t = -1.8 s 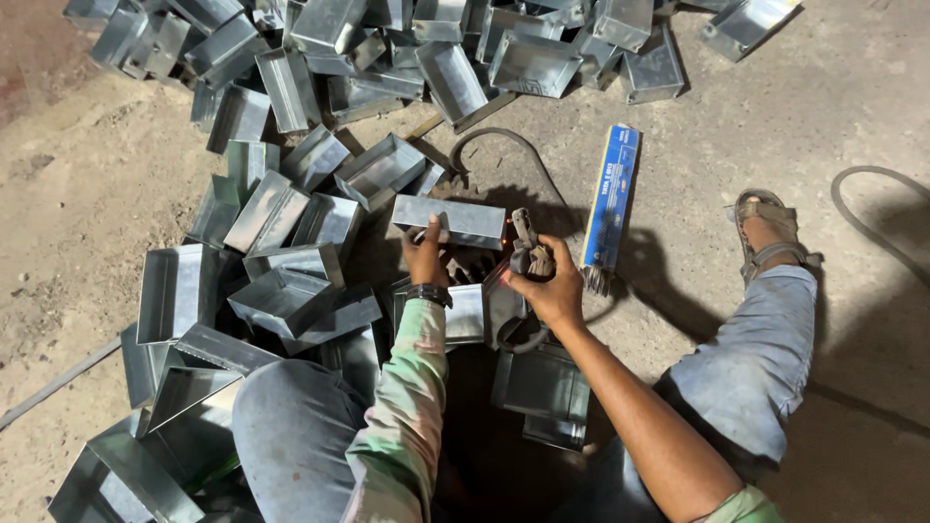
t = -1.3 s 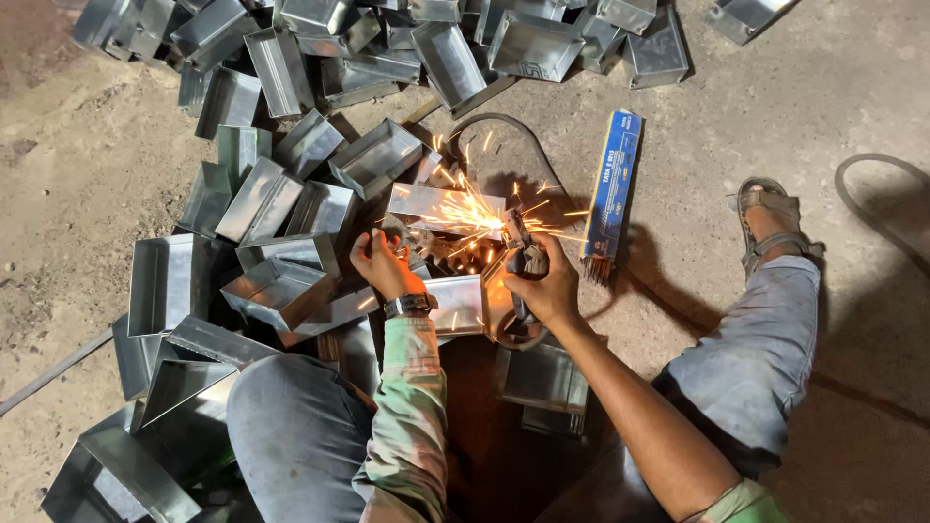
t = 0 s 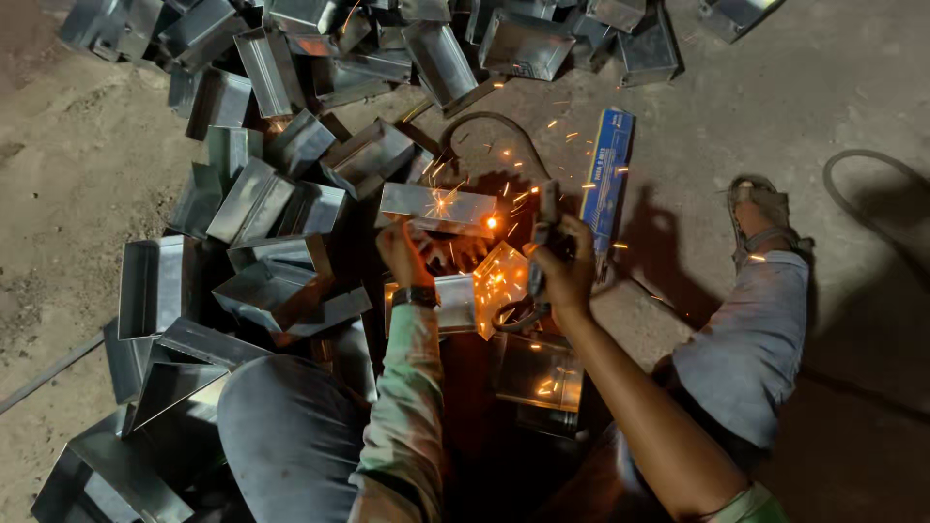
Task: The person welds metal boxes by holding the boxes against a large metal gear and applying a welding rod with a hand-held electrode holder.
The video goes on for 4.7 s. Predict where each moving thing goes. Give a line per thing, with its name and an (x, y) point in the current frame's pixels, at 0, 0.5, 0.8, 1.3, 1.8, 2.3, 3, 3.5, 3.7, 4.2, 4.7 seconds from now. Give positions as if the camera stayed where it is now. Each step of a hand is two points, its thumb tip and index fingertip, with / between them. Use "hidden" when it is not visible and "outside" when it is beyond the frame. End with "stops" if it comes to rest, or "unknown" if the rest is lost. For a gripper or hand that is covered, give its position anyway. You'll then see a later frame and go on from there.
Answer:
electrode holder with cable: (545, 240) (570, 236) (558, 240) (528, 239) (520, 226) (523, 237) (520, 238) (586, 221) (597, 224) (532, 245) (530, 254)
left hand: (402, 218)/(395, 222) (444, 194)/(441, 202) (446, 239)/(443, 232) (446, 215)/(444, 209) (441, 218)/(436, 204) (361, 149)/(360, 142) (360, 144)/(356, 140) (445, 237)/(436, 174) (427, 224)/(434, 203) (427, 228)/(445, 189) (419, 199)/(437, 167)
right hand: (535, 247)/(560, 216) (564, 234)/(587, 209) (550, 241)/(570, 218) (509, 267)/(536, 230) (502, 255)/(530, 214) (500, 253)/(522, 210) (501, 257)/(520, 216) (581, 214)/(592, 206) (593, 215)/(603, 208) (524, 249)/(540, 223) (515, 268)/(538, 235)

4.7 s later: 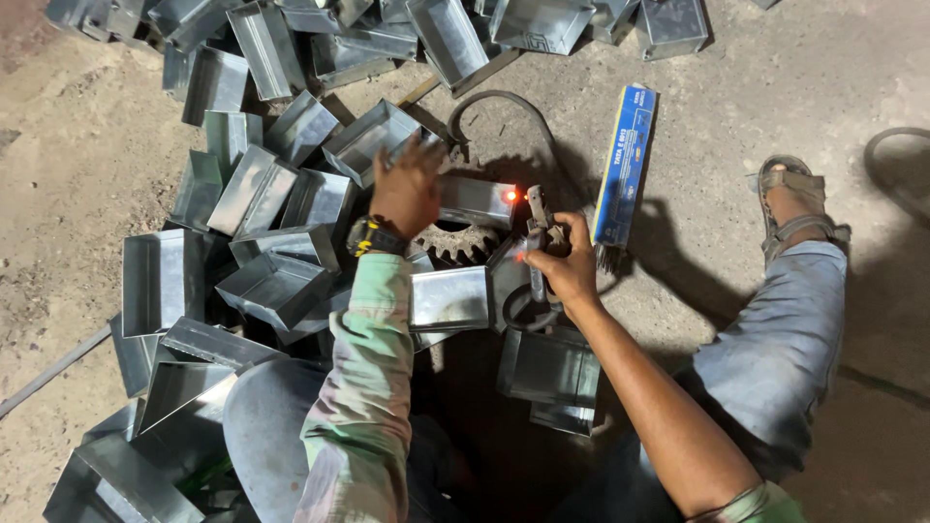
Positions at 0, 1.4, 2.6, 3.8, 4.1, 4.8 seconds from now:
galvanized metal box: (462, 202) (456, 202) (462, 175) (458, 191) stops
electrode holder with cable: (541, 240) (632, 223) (801, 266) (923, 268) (927, 301) (873, 231)
long welding rod: hidden hidden hidden hidden (575, 309) (553, 185)
left hand: (426, 183)/(445, 149) (447, 213)/(453, 185) (455, 206)/(456, 149) (572, 304)/(567, 303) (558, 352)/(547, 354) (564, 234)/(570, 227)
right hand: (526, 254)/(550, 220) (637, 211)/(666, 197) (880, 233)/(808, 222) outside outside (834, 215)/(863, 199)

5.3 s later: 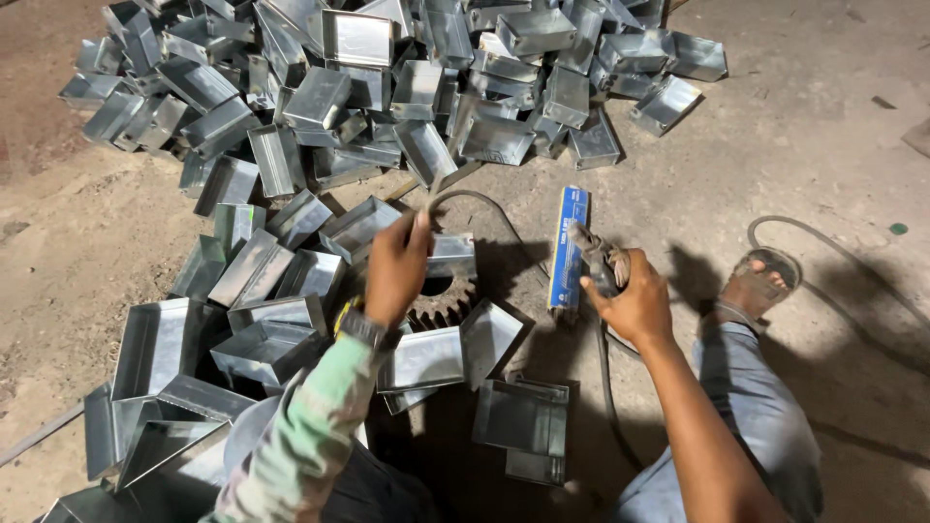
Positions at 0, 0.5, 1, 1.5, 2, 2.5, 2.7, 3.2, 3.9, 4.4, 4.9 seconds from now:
electrode holder with cable: (599, 261) (581, 292) (577, 284) (607, 283) (537, 354) (667, 238) (704, 229) (702, 238) (690, 241) stops
long welding rod: (433, 196) (440, 282) (428, 293) (469, 259) (471, 269) (537, 190) (580, 191) (582, 202) stops
left hand: (426, 216)/(434, 230) (453, 284)/(447, 271) (455, 288)/(447, 282) (425, 269)/(410, 273) (390, 262)/(385, 269) (344, 240)/(318, 231) (280, 247)/(269, 244) (246, 251)/(247, 251) (256, 247)/(257, 248) stops
right hand: (583, 278)/(619, 254) (559, 312)/(578, 285) (562, 314)/(579, 299) (584, 308)/(597, 281) (501, 377)/(529, 347) (646, 248)/(665, 229) (682, 249)/(702, 212) (683, 257)/(704, 221) (669, 260)/(688, 226) stops

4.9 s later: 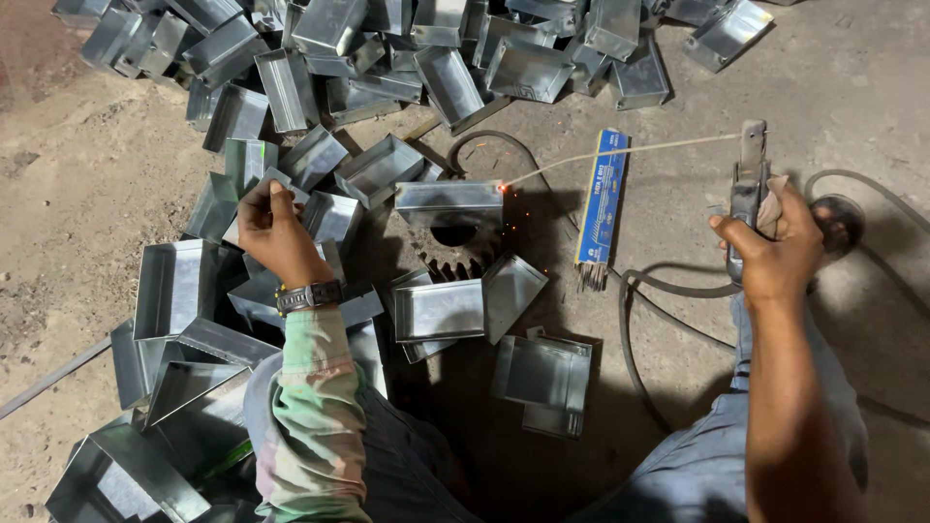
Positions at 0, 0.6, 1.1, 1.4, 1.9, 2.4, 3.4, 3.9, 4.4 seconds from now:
electrode holder with cable: (748, 198) (732, 200) (745, 241) (759, 211) (748, 204) (744, 205) (745, 200) (741, 215) (765, 200)
long welding rod: (622, 150) (612, 152) (631, 160) (631, 147) (623, 150) (626, 154) (630, 158) (624, 159) (656, 114)
left hand: (274, 185)/(275, 185) (277, 181)/(279, 181) (275, 181)/(277, 183) (274, 180)/(275, 179) (277, 179)/(277, 180) (278, 181)/(280, 189) (277, 181)/(278, 182) (281, 179)/(281, 178) (441, 210)/(436, 176)
right hand: (719, 218)/(748, 182) (706, 231)/(749, 185) (750, 208)/(734, 225) (745, 214)/(773, 180) (727, 215)/(755, 174) (722, 215)/(746, 184) (724, 217)/(748, 182) (728, 218)/(741, 199) (726, 229)/(797, 191)

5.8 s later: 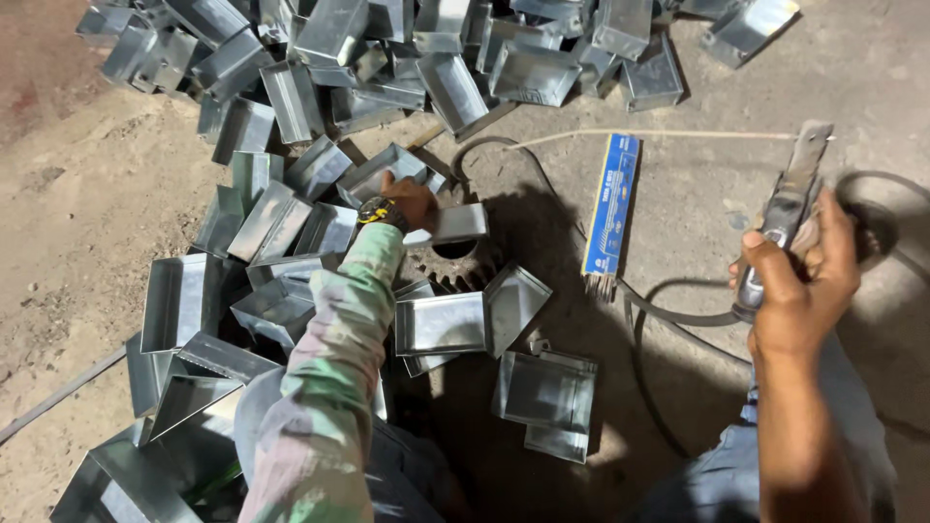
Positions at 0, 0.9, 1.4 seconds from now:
electrode holder with cable: (782, 215) (710, 215) (704, 215)
long welding rod: (654, 132) (594, 159) (591, 159)
left hand: (431, 227)/(433, 212) (221, 170)/(241, 183) (256, 173)/(273, 187)
right hand: (751, 240)/(806, 185) (683, 238)/(728, 187) (678, 241)/(717, 190)

